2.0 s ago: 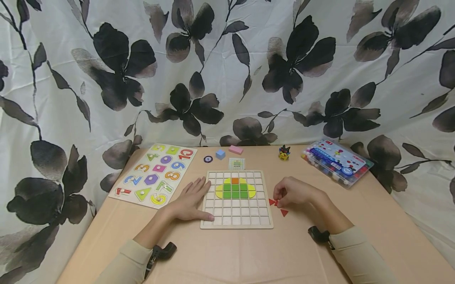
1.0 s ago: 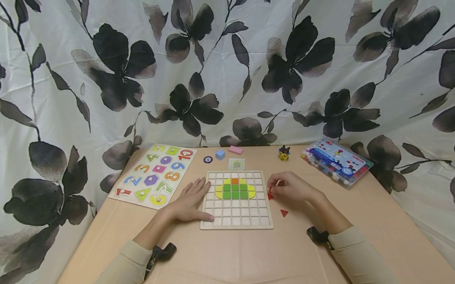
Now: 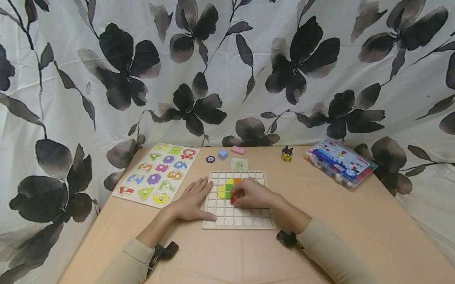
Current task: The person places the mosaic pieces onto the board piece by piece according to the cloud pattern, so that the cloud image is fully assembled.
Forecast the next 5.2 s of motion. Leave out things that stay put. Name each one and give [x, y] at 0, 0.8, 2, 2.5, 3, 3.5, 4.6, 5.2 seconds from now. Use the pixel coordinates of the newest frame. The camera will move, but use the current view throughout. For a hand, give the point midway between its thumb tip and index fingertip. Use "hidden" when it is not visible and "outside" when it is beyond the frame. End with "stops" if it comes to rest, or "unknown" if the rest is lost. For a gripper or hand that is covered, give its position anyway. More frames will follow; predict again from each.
red triangle mosaic piece: [273, 201] [273, 201] [273, 201] [272, 197] [272, 197] [272, 199] [242, 197] [237, 204]
right hand: [230, 203] [227, 205] [268, 194] [271, 198] [272, 199] [271, 200] [240, 198] [236, 206]

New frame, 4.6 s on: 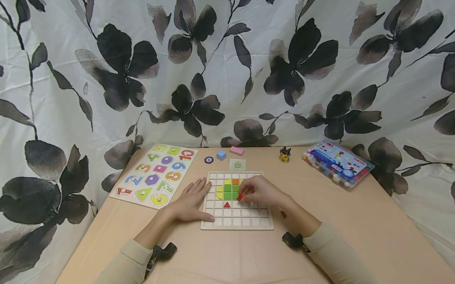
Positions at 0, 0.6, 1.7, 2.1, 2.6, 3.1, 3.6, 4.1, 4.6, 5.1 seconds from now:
red triangle mosaic piece: [284, 214] [284, 214] [284, 214] [284, 214] [284, 214] [282, 211] [277, 202] [272, 197] [257, 192] [245, 201]
right hand: [238, 199] [234, 207] [250, 191] [265, 195] [283, 215] [281, 212] [277, 203] [272, 198] [256, 194] [245, 202]

